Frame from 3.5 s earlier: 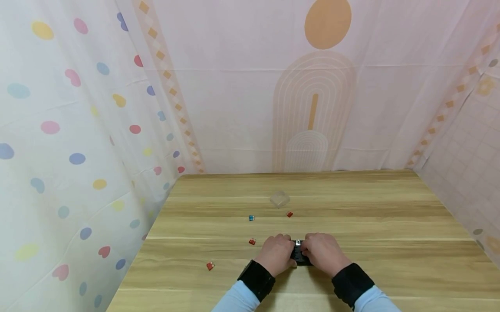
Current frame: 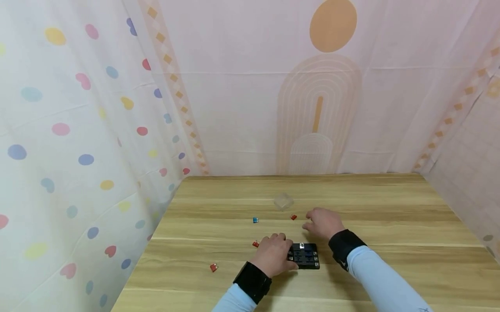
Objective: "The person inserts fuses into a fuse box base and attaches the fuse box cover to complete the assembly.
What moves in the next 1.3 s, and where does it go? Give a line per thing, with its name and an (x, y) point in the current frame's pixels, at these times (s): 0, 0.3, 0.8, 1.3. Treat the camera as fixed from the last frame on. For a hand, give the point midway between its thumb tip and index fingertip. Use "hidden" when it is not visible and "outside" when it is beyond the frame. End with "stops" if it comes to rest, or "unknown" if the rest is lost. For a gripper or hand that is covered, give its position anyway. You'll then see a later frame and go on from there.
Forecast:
right hand: (293, 222) (289, 220) (286, 219) (283, 221)

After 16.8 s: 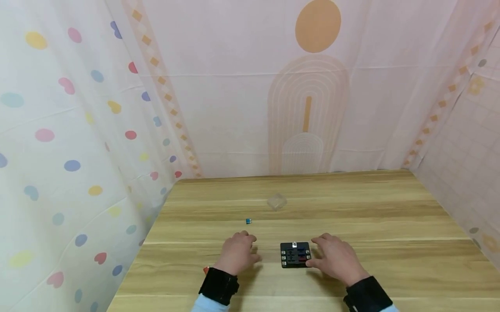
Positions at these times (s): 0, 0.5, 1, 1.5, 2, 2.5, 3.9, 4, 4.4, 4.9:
red blade fuse: (205, 270) hidden hidden hidden hidden (209, 265) hidden hidden (209, 261) (210, 261)
left hand: (247, 249) (231, 249) (219, 250) (208, 256) (204, 264) (201, 267) (202, 264) stops

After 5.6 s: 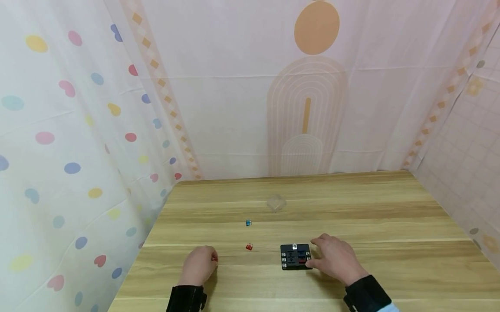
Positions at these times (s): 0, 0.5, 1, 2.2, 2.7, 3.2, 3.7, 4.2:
red blade fuse: (214, 259) (223, 252) (236, 245) (258, 238) (266, 236) (277, 237) (285, 241) (289, 245)
left hand: (206, 261) (215, 256) (227, 247) (246, 239) (254, 238) (265, 239) (272, 242) (277, 245)

